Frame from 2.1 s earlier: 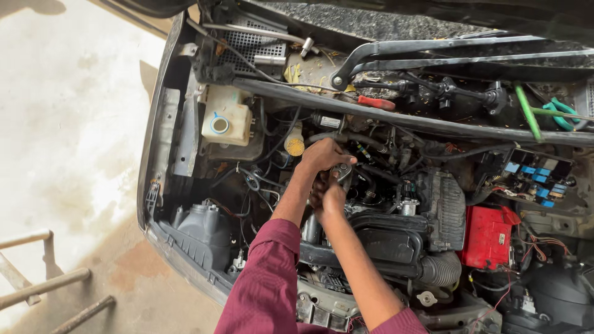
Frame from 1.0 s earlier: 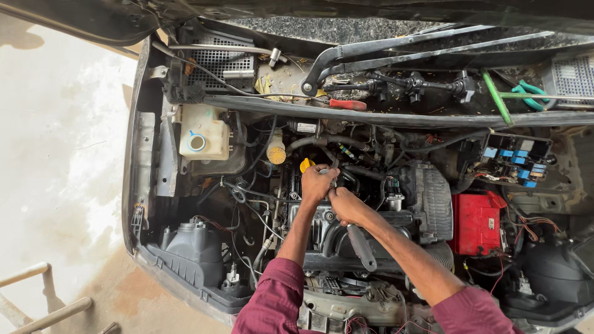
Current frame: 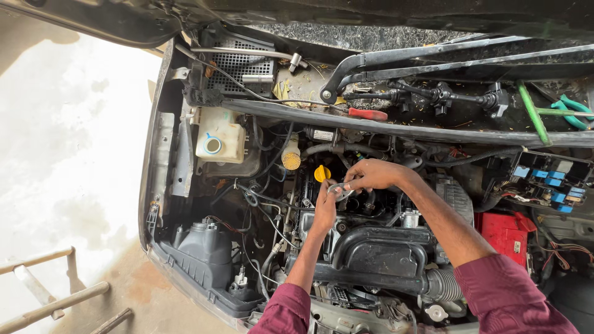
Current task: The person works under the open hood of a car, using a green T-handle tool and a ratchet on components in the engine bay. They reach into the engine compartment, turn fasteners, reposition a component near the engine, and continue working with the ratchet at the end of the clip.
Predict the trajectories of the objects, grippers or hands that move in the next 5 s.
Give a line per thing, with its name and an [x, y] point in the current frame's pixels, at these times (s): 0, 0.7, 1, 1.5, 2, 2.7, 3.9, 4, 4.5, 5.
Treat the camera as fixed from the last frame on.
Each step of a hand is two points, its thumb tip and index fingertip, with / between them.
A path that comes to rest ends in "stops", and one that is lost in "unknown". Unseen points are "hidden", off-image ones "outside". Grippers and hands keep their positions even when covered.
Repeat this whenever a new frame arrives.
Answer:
ratchet wrench with grey handle and socket extension: [367, 180] [369, 175] [371, 176] [371, 199] [369, 170] [384, 199] [474, 226] [488, 235] [473, 243] [457, 226]
left hand: [337, 187]/[338, 185] [339, 182]/[334, 177] [336, 186]/[334, 180] [334, 186]/[341, 185] [342, 197]/[349, 191] [346, 192]/[351, 186] [395, 213]/[405, 197] [401, 216]/[415, 201] [387, 218]/[406, 206] [378, 210]/[392, 198]
right hand: [347, 189]/[350, 189] [345, 186]/[349, 183] [345, 185]/[351, 181] [345, 200]/[353, 203] [361, 188]/[358, 181] [351, 200]/[350, 185] [413, 226]/[426, 192] [431, 233]/[446, 200] [409, 229]/[427, 205] [387, 210]/[406, 186]

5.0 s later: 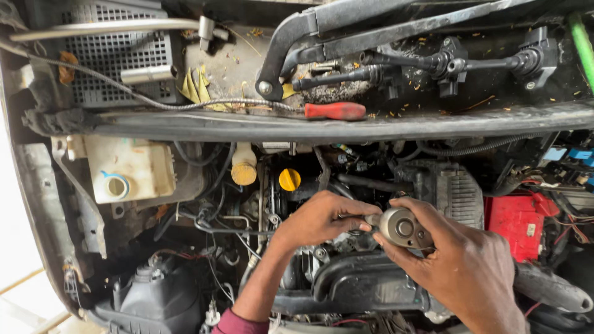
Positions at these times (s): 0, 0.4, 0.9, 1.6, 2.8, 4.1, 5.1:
ratchet wrench with grey handle and socket extension: [473, 258] [452, 253] [428, 235] [426, 232] [395, 230] [333, 234] [350, 233]
left hand: [363, 226]/[381, 207] [356, 225]/[367, 206] [343, 211]/[354, 196] [342, 210]/[352, 197] [374, 180]/[368, 178] [356, 165]/[342, 182] [339, 159]/[336, 168]
right hand: [375, 238]/[399, 201] [364, 234]/[382, 203] [349, 221]/[365, 196] [348, 220]/[365, 195] [361, 216]/[370, 188] [345, 241]/[329, 270] [340, 214]/[348, 182]

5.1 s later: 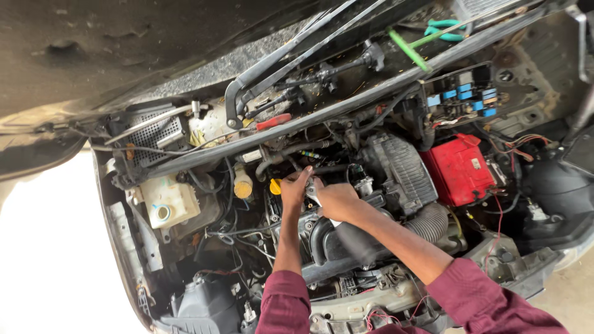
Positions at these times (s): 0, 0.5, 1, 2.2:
ratchet wrench with grey handle and socket extension: [338, 219] [340, 156] [354, 196] [427, 174]
left hand: [308, 166]/[311, 175] [320, 192]/[315, 186] [317, 190]/[313, 182] [290, 237]/[282, 235]
right hand: [324, 206]/[322, 181] [323, 181]/[322, 171] [322, 198]/[323, 183] [389, 168]/[388, 158]

